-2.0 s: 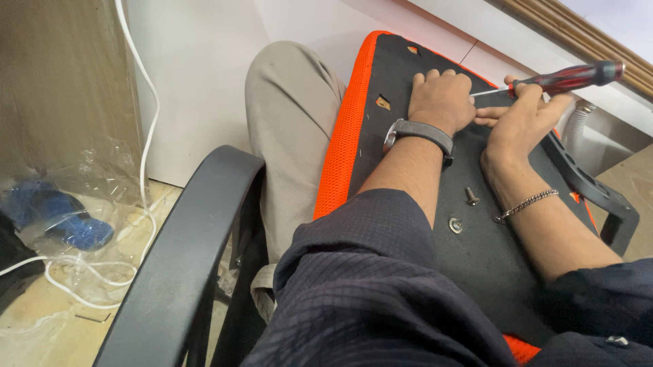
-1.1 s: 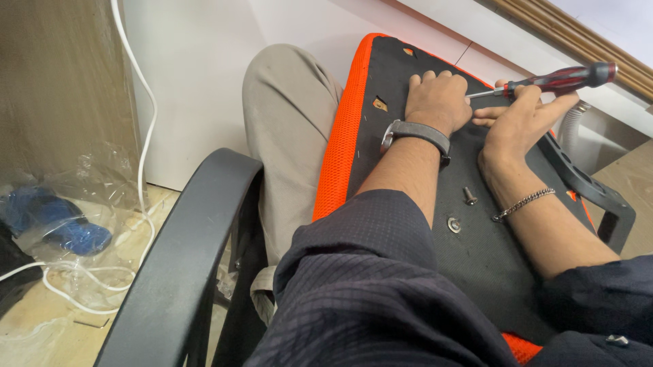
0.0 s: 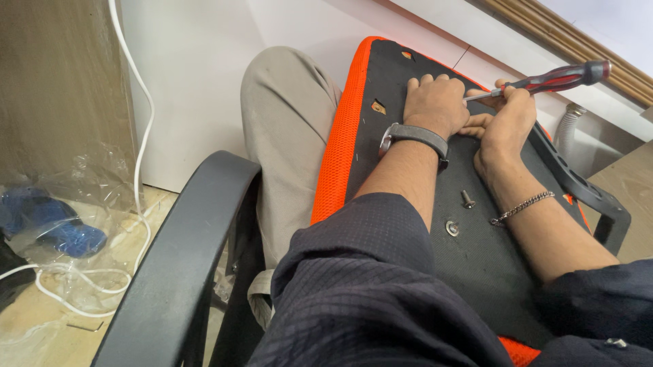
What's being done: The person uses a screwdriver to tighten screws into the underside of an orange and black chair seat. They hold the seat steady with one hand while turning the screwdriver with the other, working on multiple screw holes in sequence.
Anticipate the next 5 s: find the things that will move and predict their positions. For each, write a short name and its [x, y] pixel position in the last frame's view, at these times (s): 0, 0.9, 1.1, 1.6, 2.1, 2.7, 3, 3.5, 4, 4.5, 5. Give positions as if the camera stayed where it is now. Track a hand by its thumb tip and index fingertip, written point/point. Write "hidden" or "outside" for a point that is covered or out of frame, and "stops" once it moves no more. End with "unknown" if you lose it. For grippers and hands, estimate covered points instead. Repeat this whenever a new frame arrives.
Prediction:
right hand: [513, 91]/[500, 88] [518, 74]/[508, 92] [520, 76]/[501, 86] [514, 74]/[497, 89] [518, 86]/[493, 84] [522, 91]/[497, 85] [513, 80]/[499, 92] [518, 93]/[492, 89] [518, 80]/[500, 90] [518, 95]/[553, 82] [527, 98]/[520, 84]

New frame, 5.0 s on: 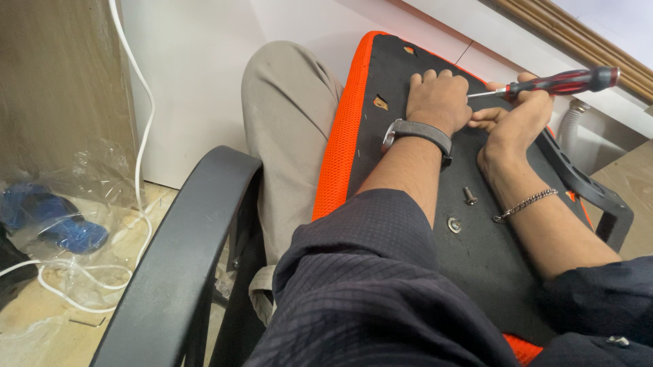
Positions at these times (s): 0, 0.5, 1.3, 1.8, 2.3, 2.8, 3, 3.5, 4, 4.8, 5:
right hand: [530, 94]/[523, 80] [516, 74]/[522, 83] [516, 77]/[511, 86] [518, 82]/[509, 84] [520, 86]/[494, 80] [516, 74]/[498, 82] [525, 85]/[493, 79] [523, 84]/[520, 87] [523, 88]/[505, 87] [519, 91]/[502, 88] [519, 77]/[508, 89]

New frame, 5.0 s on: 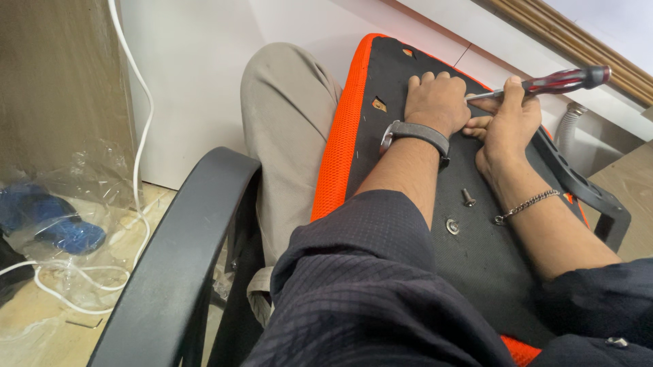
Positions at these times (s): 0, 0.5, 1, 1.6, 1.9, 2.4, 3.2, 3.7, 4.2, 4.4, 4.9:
right hand: [518, 79]/[506, 91] [518, 93]/[494, 86] [518, 85]/[496, 92] [516, 81]/[497, 94] [522, 84]/[492, 91] [513, 79]/[502, 91] [516, 77]/[503, 88] [515, 87]/[503, 91] [521, 91]/[494, 85] [513, 87]/[500, 93] [516, 88]/[500, 92]

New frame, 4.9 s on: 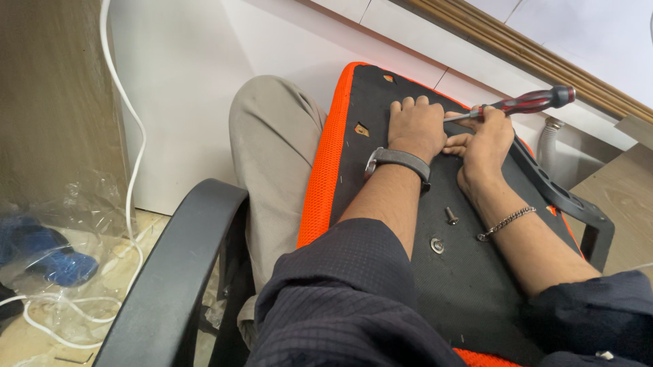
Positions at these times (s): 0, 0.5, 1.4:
left hand: [443, 136]/[436, 121] [447, 128]/[437, 118] [450, 117]/[438, 115]

